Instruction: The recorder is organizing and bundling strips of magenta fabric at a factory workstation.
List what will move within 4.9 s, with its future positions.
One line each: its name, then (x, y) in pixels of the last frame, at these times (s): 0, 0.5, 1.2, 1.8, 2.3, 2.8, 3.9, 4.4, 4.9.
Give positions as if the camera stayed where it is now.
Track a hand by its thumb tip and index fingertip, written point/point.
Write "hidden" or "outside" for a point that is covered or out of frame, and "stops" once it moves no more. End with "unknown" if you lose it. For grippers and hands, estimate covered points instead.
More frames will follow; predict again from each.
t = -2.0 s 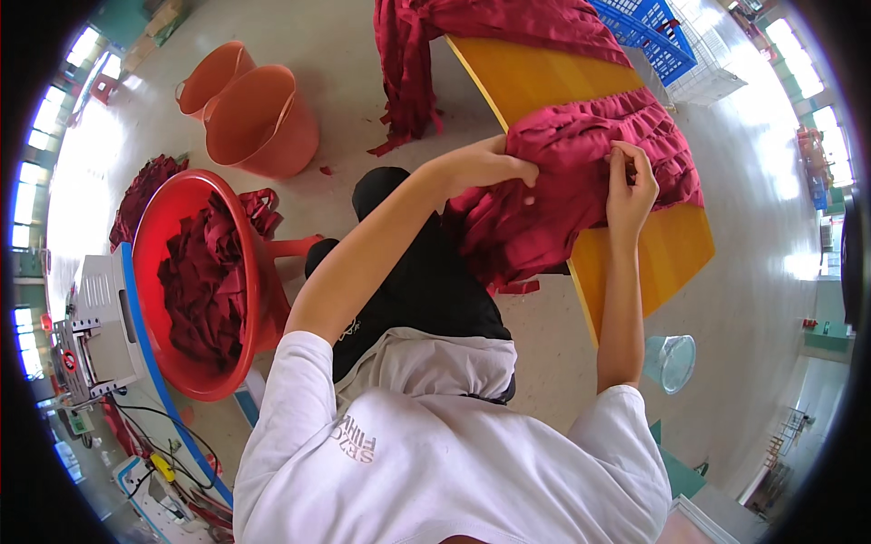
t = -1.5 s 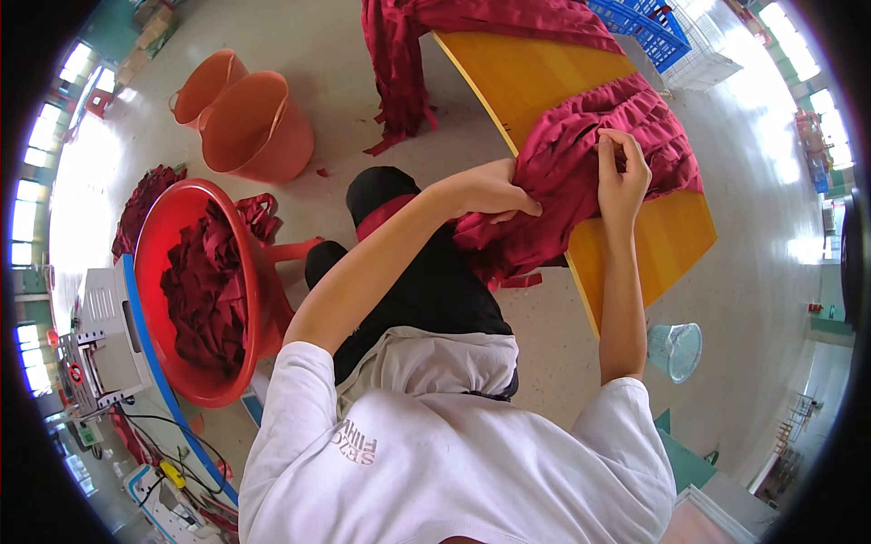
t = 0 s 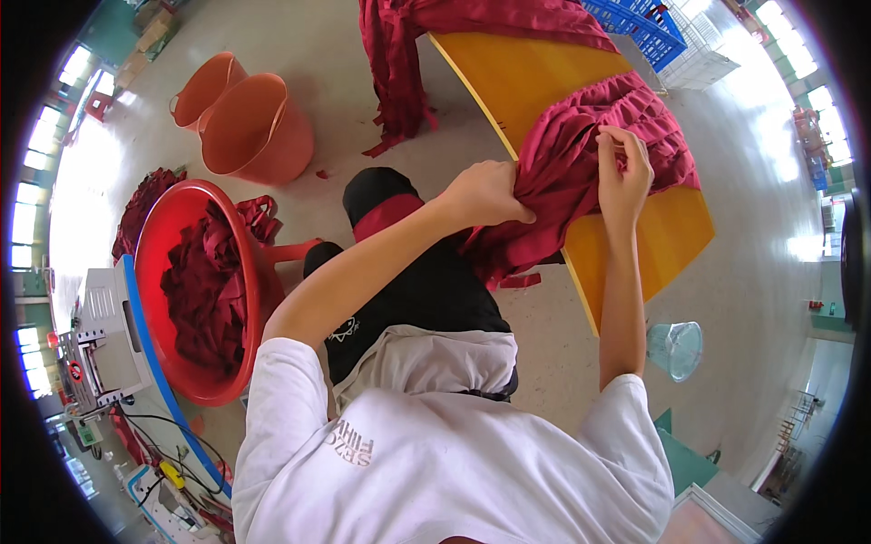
left hand: (526, 215)/(509, 193) (526, 220)/(515, 203) (495, 185)/(496, 164) (522, 188)/(521, 183) (526, 182)/(516, 183) (524, 184)/(524, 171) (517, 181)/(514, 178) (519, 180)/(509, 175) (515, 167)/(522, 152)
right hand: (605, 136)/(604, 131) (519, 273)/(518, 265) (514, 251)/(519, 232) (531, 248)/(542, 229) (536, 208)/(536, 214) (560, 260)/(563, 256) (532, 227)/(524, 220) (496, 205)/(495, 204) (546, 239)/(547, 226)

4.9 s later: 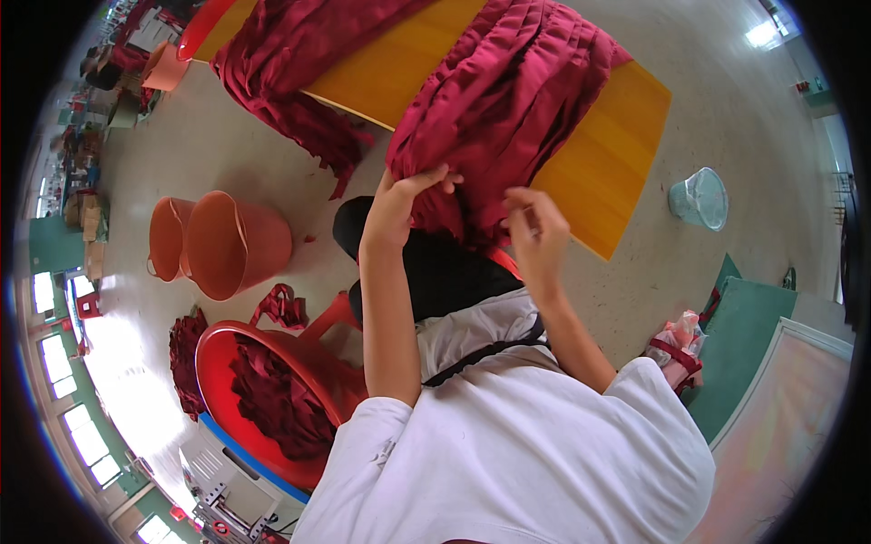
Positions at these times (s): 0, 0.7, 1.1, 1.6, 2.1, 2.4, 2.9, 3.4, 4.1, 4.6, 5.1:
bundle of magenta fabric strips: (485, 122) (486, 115) (493, 111) (493, 112) (491, 115) (493, 113) (494, 112) (499, 112) (505, 116) (498, 114) (497, 111)
left hand: (444, 167)/(444, 144) (451, 165)/(445, 138) (470, 180)/(466, 143) (451, 162)/(452, 166) (452, 161)/(451, 154) (451, 163)/(449, 154) (471, 179)/(461, 138) (473, 188)/(466, 145) (480, 201)/(479, 189) (470, 187)/(476, 177) (482, 195)/(483, 183)
right hand: (512, 206)/(506, 193) (508, 169)/(506, 162) (488, 149)/(488, 151) (486, 181)/(498, 183) (489, 187)/(498, 192) (493, 185)/(499, 193) (487, 183)/(486, 184) (500, 181)/(498, 172) (533, 176)/(545, 191) (519, 170)/(532, 187) (492, 150)/(500, 157)

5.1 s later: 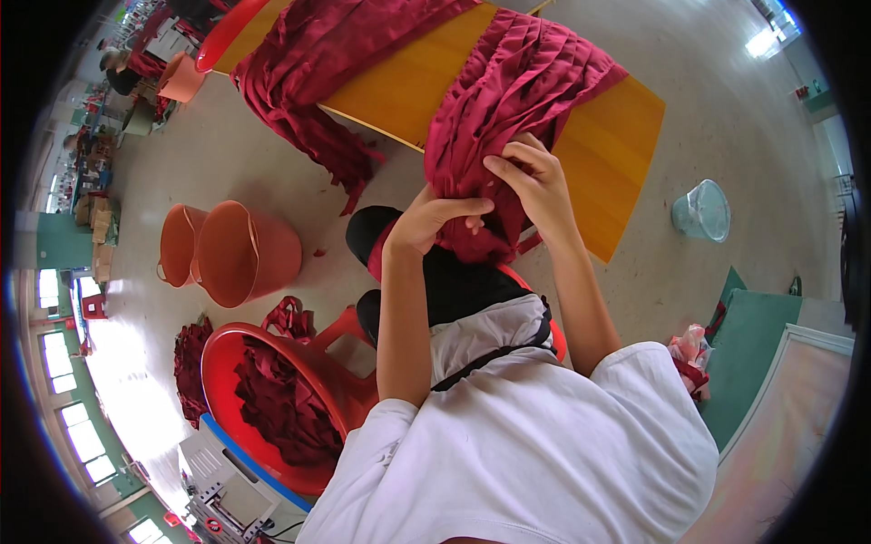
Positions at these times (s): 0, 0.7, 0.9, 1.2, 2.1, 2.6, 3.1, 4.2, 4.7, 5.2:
left hand: (484, 200)/(486, 189) (453, 168)/(457, 177) (459, 172)/(459, 176) (454, 166)/(457, 166) (479, 180)/(471, 157) (467, 195)/(470, 179) (461, 188)/(460, 182) (462, 182)/(459, 175) (465, 182)/(462, 169) (466, 181)/(456, 150)
right hand: (493, 158)/(501, 165) (480, 178)/(498, 187) (488, 176)/(498, 186) (509, 185)/(519, 197) (492, 191)/(493, 205) (517, 188)/(515, 194) (500, 167)/(506, 176) (503, 178)/(519, 184) (511, 172)/(512, 183) (500, 178)/(493, 164)

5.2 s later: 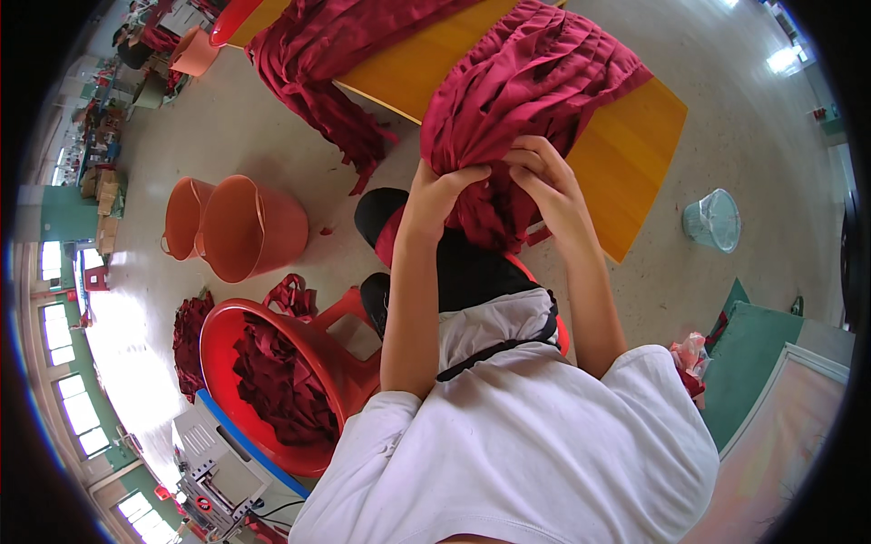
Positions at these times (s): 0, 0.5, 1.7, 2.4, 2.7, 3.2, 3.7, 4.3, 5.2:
bundle of magenta fabric strips: (509, 112) (516, 114) (508, 115) (505, 112) (505, 113) (501, 109) (500, 109) (501, 98) (498, 95)
left hand: (486, 167)/(477, 135) (495, 192)/(489, 155) (478, 177)/(478, 171) (472, 162)/(472, 161) (473, 166)/(473, 160) (477, 166)/(475, 155) (479, 170)/(484, 152) (470, 177)/(478, 150) (472, 175)/(471, 140)
right hand: (521, 167)/(514, 152) (515, 179)/(529, 188) (546, 180)/(546, 178) (514, 155)/(534, 168) (527, 150)/(532, 158) (518, 161)/(512, 152) (539, 159)/(530, 153) (503, 150)/(506, 138) (501, 153)/(498, 147)

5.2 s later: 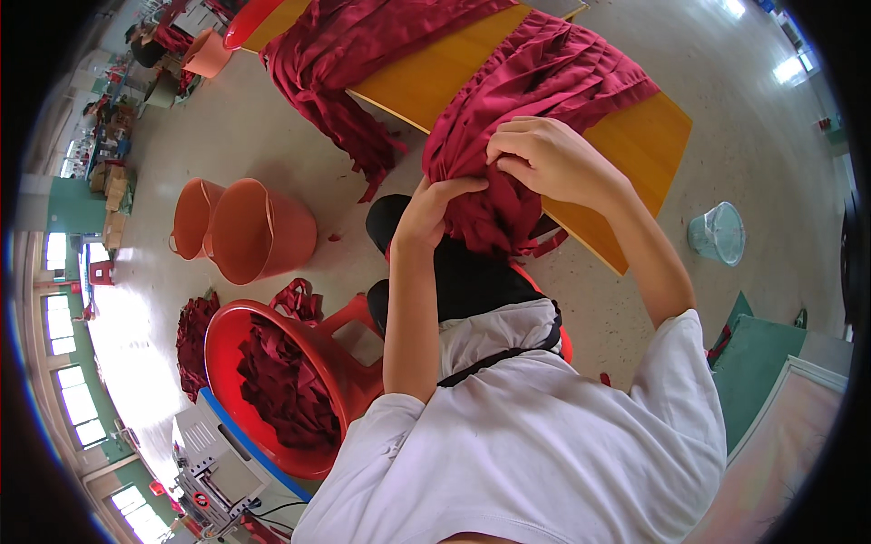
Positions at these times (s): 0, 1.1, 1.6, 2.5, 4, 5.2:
bundle of magenta fabric strips: (506, 109) (504, 125) (503, 118) (511, 119) (541, 144) (565, 148)
left hand: (480, 187)/(480, 152) (477, 176)/(474, 168) (477, 177)/(474, 167) (481, 180)/(479, 147) (559, 252)/(522, 202) (520, 176)/(511, 177)
right hand: (508, 166)/(505, 160) (503, 196)/(503, 177) (498, 178)/(492, 167) (505, 176)/(508, 179) (547, 203)/(518, 187) (582, 208)/(567, 195)

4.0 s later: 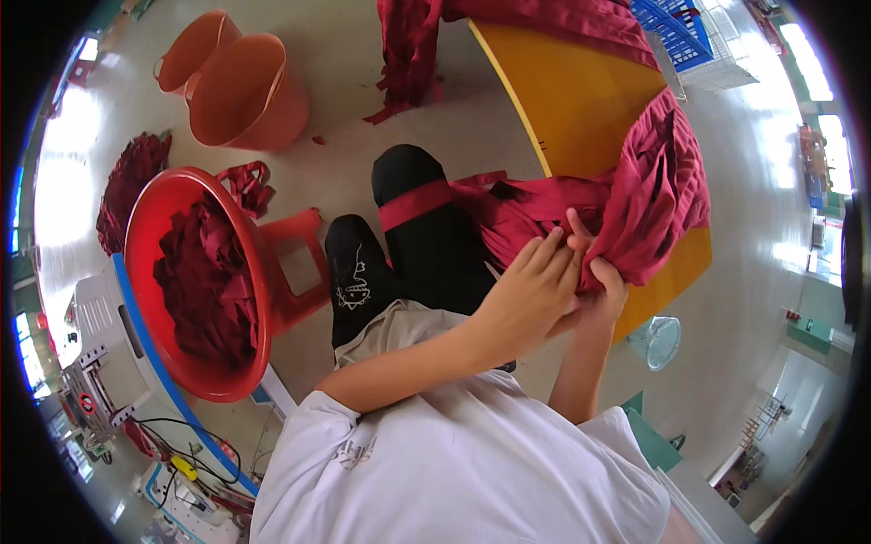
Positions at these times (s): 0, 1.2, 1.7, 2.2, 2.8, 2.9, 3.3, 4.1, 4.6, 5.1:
bundle of magenta fabric strips: (629, 218) (641, 234) (641, 241) (645, 236) (642, 239) (642, 240) (645, 238) (654, 251) stops
left hand: (580, 314)/(580, 253) (586, 224)/(577, 219) (587, 257)/(577, 254) (582, 237)/(582, 227) (608, 239)/(600, 242) (615, 266)/(608, 271) (601, 314)/(585, 313) (606, 274)/(601, 264) (552, 264)/(552, 250) (568, 256)/(568, 246)
right hand: (599, 268)/(582, 236) (626, 294)/(616, 271) (624, 286)/(623, 265) (632, 295)/(629, 274) (617, 286)/(611, 266) (622, 284)/(616, 266) (634, 298)/(625, 265) (644, 305)/(635, 287) (644, 303)/(636, 282) (642, 298)/(636, 285)

